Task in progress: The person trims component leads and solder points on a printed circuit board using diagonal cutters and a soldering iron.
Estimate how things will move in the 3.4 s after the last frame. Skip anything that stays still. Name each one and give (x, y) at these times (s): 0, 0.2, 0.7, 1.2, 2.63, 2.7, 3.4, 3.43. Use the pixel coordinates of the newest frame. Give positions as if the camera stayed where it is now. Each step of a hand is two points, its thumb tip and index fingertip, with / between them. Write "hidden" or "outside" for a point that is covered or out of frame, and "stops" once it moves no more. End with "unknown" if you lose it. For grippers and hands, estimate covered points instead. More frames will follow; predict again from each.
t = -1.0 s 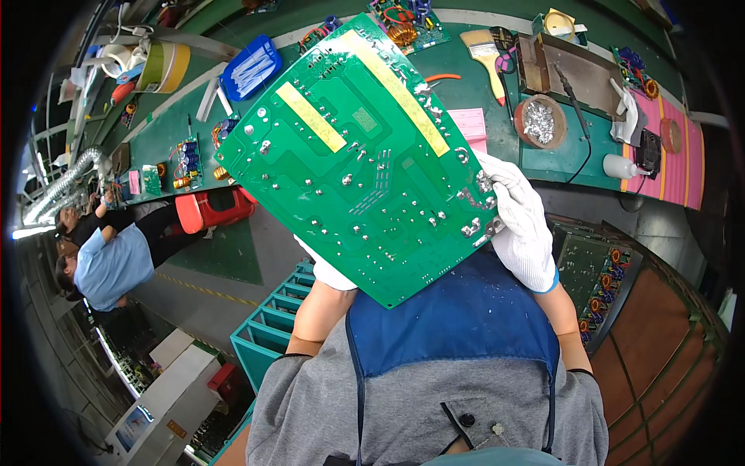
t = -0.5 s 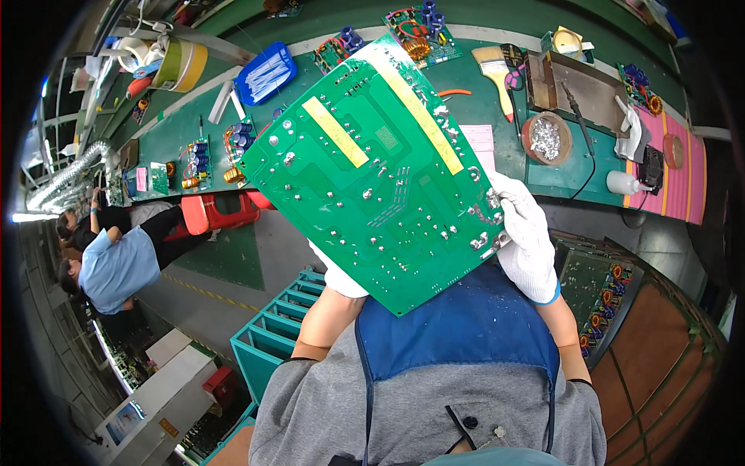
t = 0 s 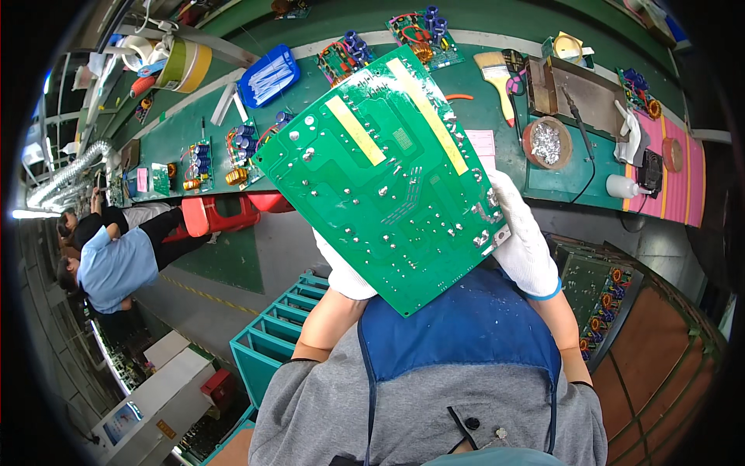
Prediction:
large green circuit board: (385, 181) (385, 179) (451, 158) (482, 213) (524, 277) (527, 287) (597, 335) (598, 335)
right hand: (506, 195)/(471, 168) (488, 201)/(459, 176) (522, 205)/(528, 148) (539, 249)/(541, 204) (538, 330)/(562, 296) (530, 340)/(561, 308) (582, 372)/(596, 360) (584, 372)/(598, 360)

